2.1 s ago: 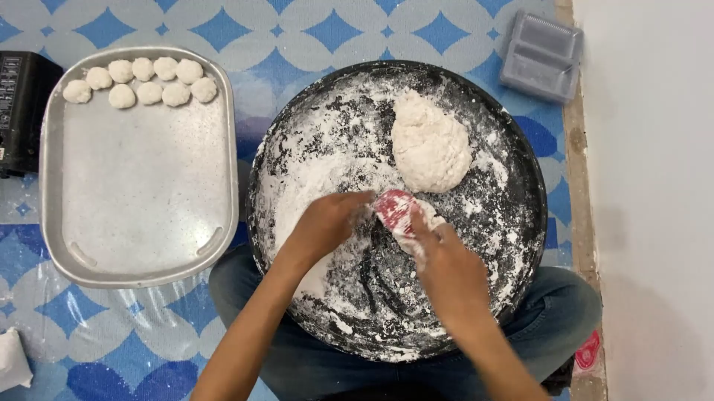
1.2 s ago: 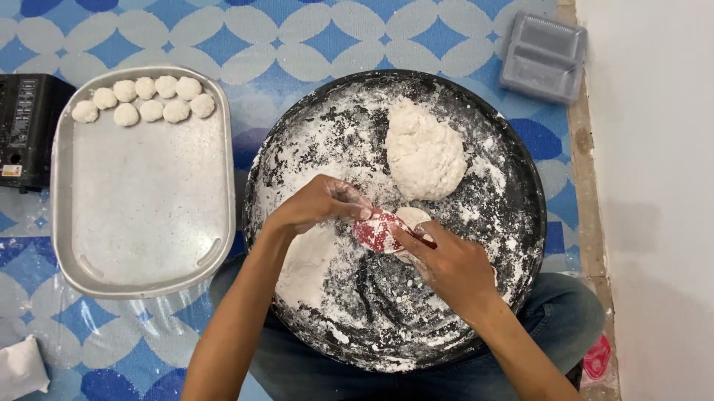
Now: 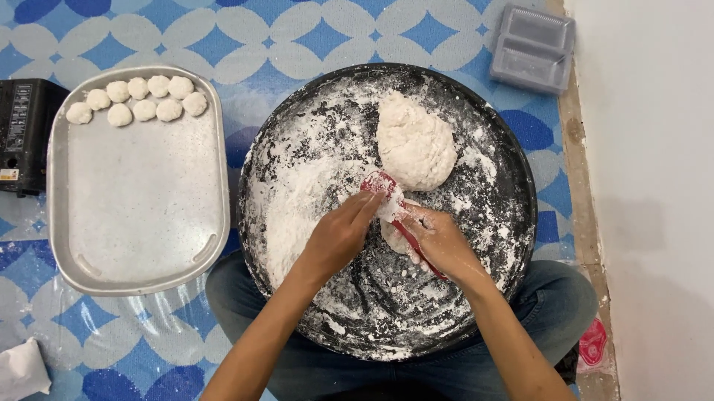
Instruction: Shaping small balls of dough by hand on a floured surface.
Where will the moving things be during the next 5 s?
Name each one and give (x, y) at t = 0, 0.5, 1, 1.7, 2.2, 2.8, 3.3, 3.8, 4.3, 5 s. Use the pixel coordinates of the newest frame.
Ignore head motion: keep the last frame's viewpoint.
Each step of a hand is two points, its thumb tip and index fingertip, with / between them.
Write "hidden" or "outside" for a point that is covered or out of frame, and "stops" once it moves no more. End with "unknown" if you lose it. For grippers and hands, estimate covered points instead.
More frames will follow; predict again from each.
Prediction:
red plastic spoon: (398, 217) (392, 225) (399, 228) (390, 215) (390, 206) (402, 207) (402, 203) (397, 195) (384, 215) (373, 200)
left hand: (365, 216)/(383, 194) (368, 225)/(394, 216) (377, 230)/(390, 215) (370, 225)/(373, 211) (369, 210)/(380, 205) (370, 210)/(378, 206) (366, 210)/(374, 206) (340, 199)/(354, 191) (322, 185)/(345, 157) (324, 185)/(342, 156)
right hand: (407, 228)/(399, 226) (406, 228)/(392, 224) (400, 220)/(413, 217) (394, 219)/(394, 215) (401, 211)/(394, 205) (412, 202)/(410, 192) (414, 201)/(409, 193) (431, 225)/(412, 194) (412, 253)/(384, 221) (398, 231)/(371, 209)

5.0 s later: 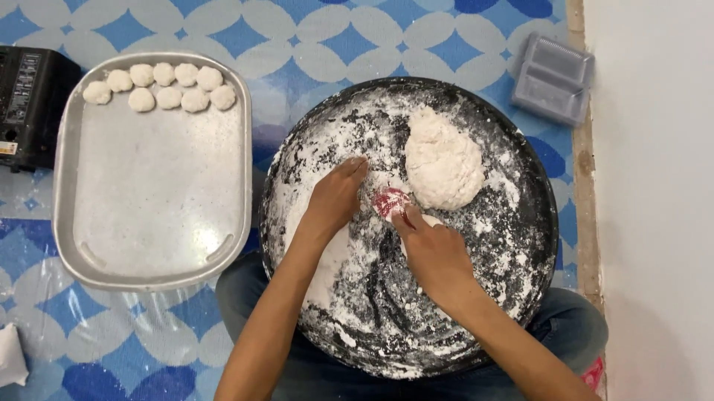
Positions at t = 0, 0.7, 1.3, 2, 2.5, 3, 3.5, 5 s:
red plastic spoon: (403, 217) (498, 221) (481, 230) (523, 189) (504, 202) stops
left hand: (344, 194)/(365, 166) (409, 235)/(398, 194) (371, 219)/(388, 208) (372, 212)/(384, 202) (377, 217)/(376, 198) (441, 277)/(446, 233) (438, 276)/(449, 235) (431, 269)/(441, 217)
right hand: (425, 251)/(396, 225) (510, 252)/(504, 226) (485, 268)/(499, 234) (527, 218)/(534, 180) (461, 255)/(457, 223) (459, 281)/(462, 233) (442, 261)/(445, 246) (536, 271)/(540, 256)

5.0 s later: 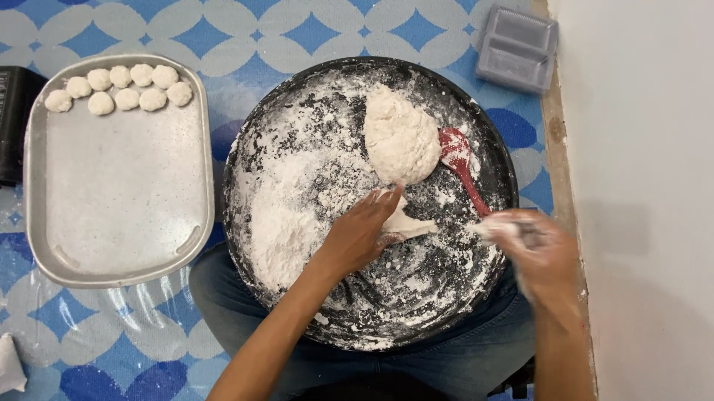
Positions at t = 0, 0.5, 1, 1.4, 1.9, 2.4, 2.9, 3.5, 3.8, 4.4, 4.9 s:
small dough ball: (499, 229) (413, 235) (386, 235) (377, 245) (365, 246) (355, 227) (358, 213) (353, 216) (351, 216) (351, 216) (347, 204)
left hand: (395, 242)/(401, 190) (370, 192)/(411, 208) (351, 209)/(388, 210) (379, 260)/(387, 222) (367, 244)/(371, 231) (353, 240)/(344, 208) (355, 225)/(343, 195) (344, 220)/(338, 195) (338, 223)/(333, 197) (313, 189)/(318, 167) (317, 189)/(319, 174)
right hand: (487, 230)/(492, 216) (406, 264)/(435, 190) (399, 252)/(447, 189) (392, 249)/(460, 170) (427, 237)/(434, 201) (378, 308)/(382, 261) (401, 306)/(381, 257) (376, 304)/(354, 264) (365, 300)/(351, 284) (335, 190)/(338, 178) (355, 213)/(343, 208)

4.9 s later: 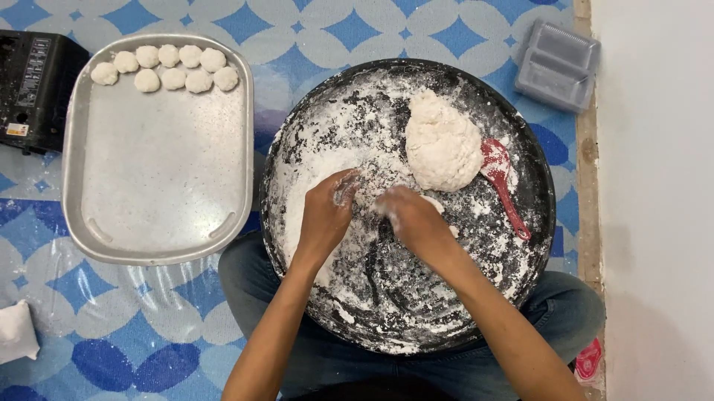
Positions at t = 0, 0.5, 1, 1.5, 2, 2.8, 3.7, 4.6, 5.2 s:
small dough ball: (384, 205) (380, 189) (378, 192) (379, 190) (381, 186) hidden hidden hidden hidden
left hand: (356, 187)/(358, 172) (351, 185)/(359, 155) (377, 209)/(372, 163) (381, 212)/(379, 160) (328, 181)/(319, 141) (324, 177)/(321, 141) (327, 167)/(327, 149) stops
right hand: (390, 215)/(377, 209) (394, 221)/(377, 158) (396, 204)/(397, 150) (412, 179)/(423, 134) (336, 192)/(369, 154) (355, 188)/(370, 152) (347, 199)/(372, 152) (331, 192)/(355, 159) (355, 222)/(351, 175)

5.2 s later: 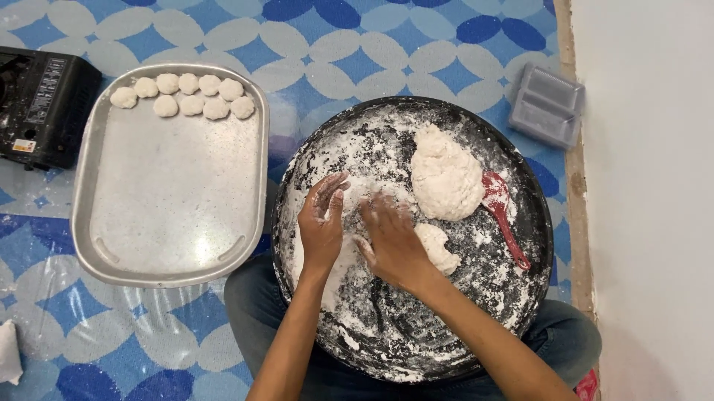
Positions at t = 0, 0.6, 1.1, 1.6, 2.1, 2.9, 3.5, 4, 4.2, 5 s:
small dough ball: hidden (379, 212) (391, 209) (403, 219) (412, 229) (387, 216) hidden hidden hidden hidden
left hand: (340, 192)/(340, 177) (335, 197)/(336, 180) (373, 203)/(370, 189) (398, 209)/(395, 200) (410, 227)/(407, 217) (415, 229)/(401, 194) (426, 243)/(416, 207) (430, 248)/(400, 196) (417, 220)/(407, 176) (439, 258)/(418, 207)
right hand: (364, 248)/(362, 202) (359, 230)/(381, 176) (390, 222)/(394, 201) (406, 250)/(421, 189) (408, 238)/(431, 192) (492, 274)/(491, 252) (484, 274)/(489, 250) (495, 274)/(497, 248) (496, 272)/(493, 247) (506, 273)/(498, 247)

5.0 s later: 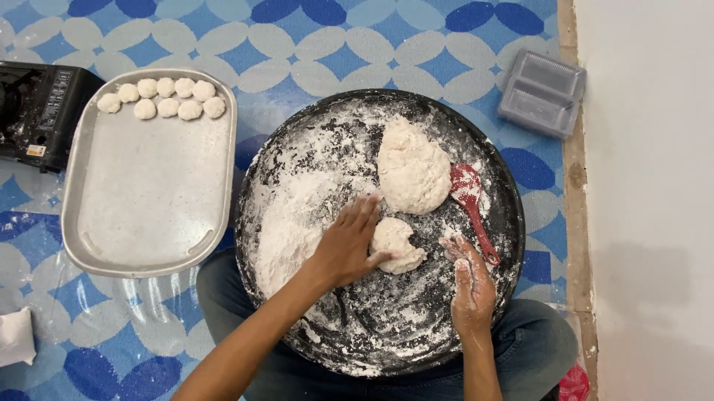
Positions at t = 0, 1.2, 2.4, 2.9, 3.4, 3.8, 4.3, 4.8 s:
small dough ball: hidden hidden (352, 199) (349, 213) (347, 202) (334, 200) (362, 232) (373, 252)
left hand: (397, 251)/(380, 200) (388, 241)/(362, 196) (352, 213)/(362, 202) (359, 215)/(359, 205) (352, 214)/(358, 206) (340, 207)/(341, 183) (361, 231)/(367, 219) (366, 241)/(374, 230)
right hand: (461, 265)/(459, 239) (459, 267)/(456, 242) (452, 263)/(450, 240) (444, 264)/(445, 242) (443, 263)/(445, 244) (444, 261)/(448, 242) (412, 254)/(417, 228) (371, 264)/(389, 220)

